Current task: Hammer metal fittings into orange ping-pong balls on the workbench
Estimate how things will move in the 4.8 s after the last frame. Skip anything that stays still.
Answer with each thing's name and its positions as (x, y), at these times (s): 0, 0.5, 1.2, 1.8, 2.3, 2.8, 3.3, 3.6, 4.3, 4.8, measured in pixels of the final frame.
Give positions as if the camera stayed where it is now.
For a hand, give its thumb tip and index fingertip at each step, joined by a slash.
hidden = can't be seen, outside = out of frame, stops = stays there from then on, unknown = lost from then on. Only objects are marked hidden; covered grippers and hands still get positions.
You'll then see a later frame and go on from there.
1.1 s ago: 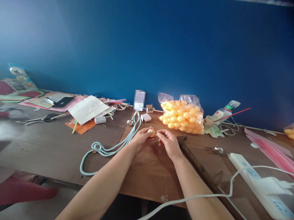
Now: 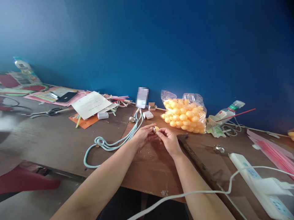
left hand: (153, 127)/(156, 124) (155, 126)/(157, 125) (157, 128)/(158, 125) (158, 128)/(158, 125) (158, 129)/(158, 125) stops

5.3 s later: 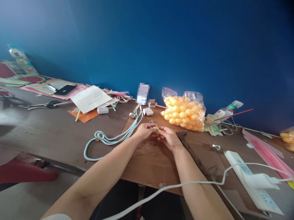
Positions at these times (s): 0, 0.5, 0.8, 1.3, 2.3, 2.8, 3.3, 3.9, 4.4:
orange ping-pong ball with metal fitting: (157, 128) (157, 127) (156, 127) (156, 126) (155, 126) (155, 127) (154, 127) (154, 127) (150, 122)
claw hammer with wooden handle: (199, 164) (199, 164) (199, 164) (199, 164) (198, 165) (192, 171) (178, 176) (178, 176) (185, 160)
left hand: (159, 128)/(159, 126) (158, 125)/(158, 123) (158, 125)/(159, 124) (157, 124)/(157, 122) (153, 123)/(155, 122) (153, 123)/(155, 123) (154, 123)/(155, 125) (154, 123)/(154, 124) (150, 119)/(150, 120)
right hand: (157, 129)/(157, 127) (159, 128)/(157, 126) (158, 127)/(157, 127) (160, 125)/(157, 127) (180, 137)/(185, 132) (179, 140)/(176, 144) (166, 138)/(163, 141) (165, 138)/(163, 141) (172, 141)/(172, 144)

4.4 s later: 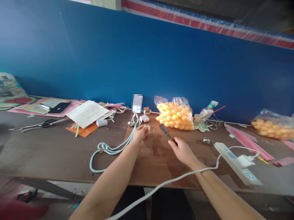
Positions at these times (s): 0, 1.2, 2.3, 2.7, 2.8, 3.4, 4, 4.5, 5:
claw hammer with wooden handle: (184, 155) (193, 155) stops
right hand: (170, 142)/(171, 145) (154, 130)/(154, 132) (155, 129)/(154, 128) (156, 128)/(154, 128) (156, 128)/(155, 127) (156, 128)/(156, 129) stops

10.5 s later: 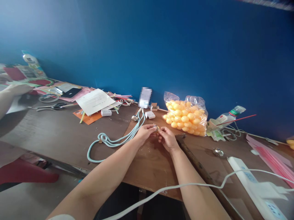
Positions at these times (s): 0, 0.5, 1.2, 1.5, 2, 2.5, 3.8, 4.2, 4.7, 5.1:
orange ping-pong ball with metal fitting: (157, 128) (155, 127) (156, 128) (156, 129) (155, 128) (156, 128) (146, 121) (146, 122) (148, 122) (152, 125)
claw hammer with wooden handle: (200, 167) (200, 167) (197, 170) (189, 172) (179, 171) (179, 175) (195, 166) (201, 168) stops
left hand: (159, 127)/(158, 126) (157, 126)/(156, 126) (154, 126)/(155, 127) (155, 127)/(155, 127) (155, 126)/(155, 126) (155, 126)/(155, 126) (146, 119)/(144, 119) (147, 120)/(145, 119) (150, 120)/(147, 119) (152, 123)/(150, 122)
right hand: (158, 129)/(161, 131) (162, 127)/(162, 128) (185, 153)/(189, 154) (178, 143)/(175, 148) (171, 141)/(168, 144) (170, 142)/(166, 146) (185, 153)/(188, 154) (162, 131)/(160, 129) (154, 127)/(154, 128) (158, 130)/(159, 131)

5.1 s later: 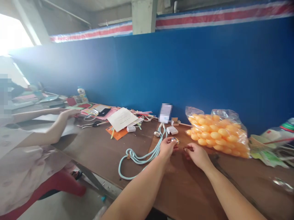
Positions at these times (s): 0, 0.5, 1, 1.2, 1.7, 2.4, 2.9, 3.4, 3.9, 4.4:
orange ping-pong ball with metal fitting: (176, 142) (181, 143) (182, 144) (182, 145) (179, 144) (178, 143) (178, 142) (178, 143) (175, 139) (172, 139)
left hand: (177, 139)/(174, 138) (178, 141)/(179, 141) (178, 142)/(180, 142) (179, 143)/(182, 143) (178, 141)/(178, 141) (177, 140)/(177, 141) (177, 140)/(176, 141) (176, 140)/(177, 141) (174, 137)/(173, 138) (173, 137)/(171, 136)
right hand: (184, 148)/(184, 148) (189, 147)/(188, 148) (190, 146)/(189, 148) (189, 147)/(188, 148) (190, 149)/(189, 150) (175, 189)/(175, 188) (179, 161)/(179, 161) (188, 150)/(188, 148) (185, 150)/(183, 148) (191, 151)/(188, 150)

